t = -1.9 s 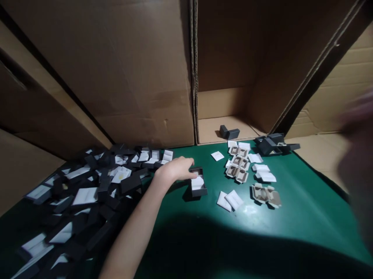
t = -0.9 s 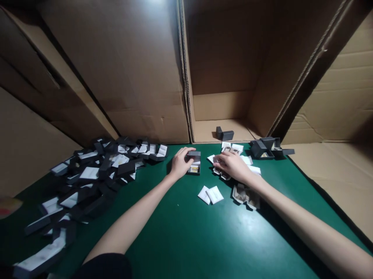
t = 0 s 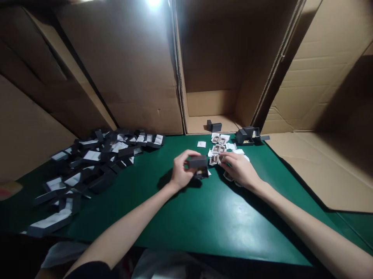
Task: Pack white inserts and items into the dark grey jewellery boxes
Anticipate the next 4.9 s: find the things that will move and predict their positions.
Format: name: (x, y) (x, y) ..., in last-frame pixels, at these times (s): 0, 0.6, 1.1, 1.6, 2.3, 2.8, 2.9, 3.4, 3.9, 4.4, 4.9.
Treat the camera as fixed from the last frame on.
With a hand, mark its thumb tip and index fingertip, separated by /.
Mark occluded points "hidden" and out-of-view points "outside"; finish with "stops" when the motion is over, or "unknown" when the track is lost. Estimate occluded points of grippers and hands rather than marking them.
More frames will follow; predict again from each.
dark grey jewellery box: (199, 166) (203, 172) (196, 162) (186, 157) (186, 157) (190, 162) (190, 162) (195, 167) (209, 181) (203, 169) (207, 171)
white folded cardboard insert: (216, 159) (218, 155) (209, 164) (209, 168) (209, 170) (213, 170) (213, 170) (215, 168) (228, 153) (217, 166) (213, 176)
left hand: (197, 165)/(199, 158) (201, 168)/(202, 160) (199, 162)/(197, 151) (210, 175)/(209, 160) (208, 175)/(211, 164) (192, 159)/(187, 150) (186, 155)/(179, 146) (190, 161)/(192, 158) (207, 173)/(205, 170) (199, 168)/(202, 162) (204, 171)/(203, 160)
right hand: (221, 163)/(223, 165) (227, 156)/(225, 152) (220, 167)/(219, 164) (219, 173)/(217, 168) (217, 177)/(212, 166) (218, 178)/(218, 170) (218, 178)/(218, 170) (220, 177)/(220, 169) (231, 158)/(231, 155) (220, 175)/(220, 165) (217, 183)/(214, 175)

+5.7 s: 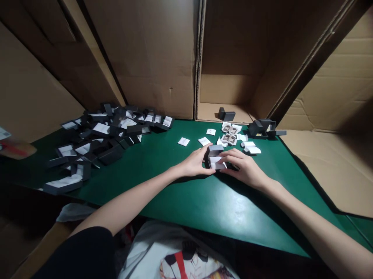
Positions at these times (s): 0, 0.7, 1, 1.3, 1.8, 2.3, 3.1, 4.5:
dark grey jewellery box: (215, 157) (217, 157) (216, 152) (219, 148) (223, 144) stops
white folded cardboard insert: (217, 163) (217, 164) (214, 160) (211, 160) (215, 154) (220, 160) (221, 154) (223, 157)
left hand: (216, 172)/(215, 145) (216, 171)/(216, 144) (210, 163)/(213, 143) (217, 167)/(212, 153) (218, 161)/(218, 149) (225, 169)/(225, 155) (217, 155)/(220, 151) (213, 162)/(207, 133)
right hand: (223, 169)/(220, 165) (220, 171)/(217, 159) (225, 162)/(218, 157) (222, 163)/(217, 158) (222, 164)/(222, 156) (223, 164)/(224, 157) (224, 164)/(226, 151) (225, 164)/(224, 154)

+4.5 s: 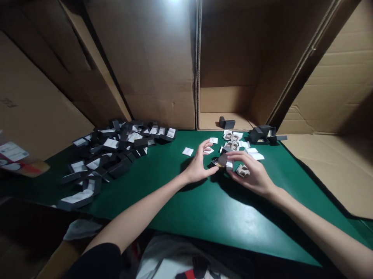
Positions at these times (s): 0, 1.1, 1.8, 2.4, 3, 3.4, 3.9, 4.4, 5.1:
dark grey jewellery box: (219, 162) (224, 158) (231, 161) (228, 160) (225, 159) stops
white folded cardboard insert: (229, 165) (230, 164) (234, 171) (229, 169) (224, 167) (223, 168) (221, 168) (221, 169) (220, 166)
left hand: (219, 170)/(211, 143) (218, 173)/(220, 172) (221, 174)/(225, 174) (222, 173)/(223, 173) (219, 170)/(223, 162) (224, 175)/(221, 166) (221, 172)/(221, 168) (222, 170)/(220, 168) (223, 180)/(223, 169)

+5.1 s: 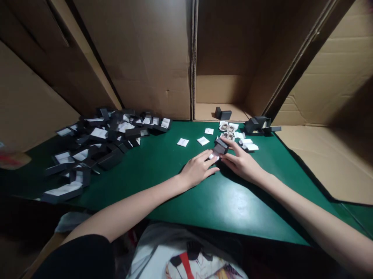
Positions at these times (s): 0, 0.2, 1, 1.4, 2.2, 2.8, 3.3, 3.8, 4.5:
dark grey jewellery box: (219, 150) (217, 148) (186, 134) (193, 141) (198, 150) (194, 154) (188, 151) (196, 152) (197, 157)
white folded cardboard insert: (214, 157) (215, 156) (185, 138) (196, 150) (196, 155) (194, 156) (189, 153) (196, 154) (197, 160)
small white paper packet: (203, 140) (203, 140) (203, 140) (203, 140) hidden hidden (200, 140) (194, 146) (195, 153)
left hand: (217, 170)/(218, 159) (218, 178)/(218, 157) (197, 158)/(193, 141) (199, 157)/(200, 150) (193, 151)/(198, 138) (190, 150)/(190, 142) (183, 148)/(184, 139) (190, 149)/(193, 139) (193, 149)/(196, 144)
right hand: (225, 159)/(221, 157) (228, 157)/(220, 155) (242, 146)/(238, 146) (240, 148)/(236, 147) (207, 146)/(202, 144) (202, 146)/(202, 145) (204, 142)/(204, 138) (201, 144)/(198, 141) (197, 149)/(197, 145)

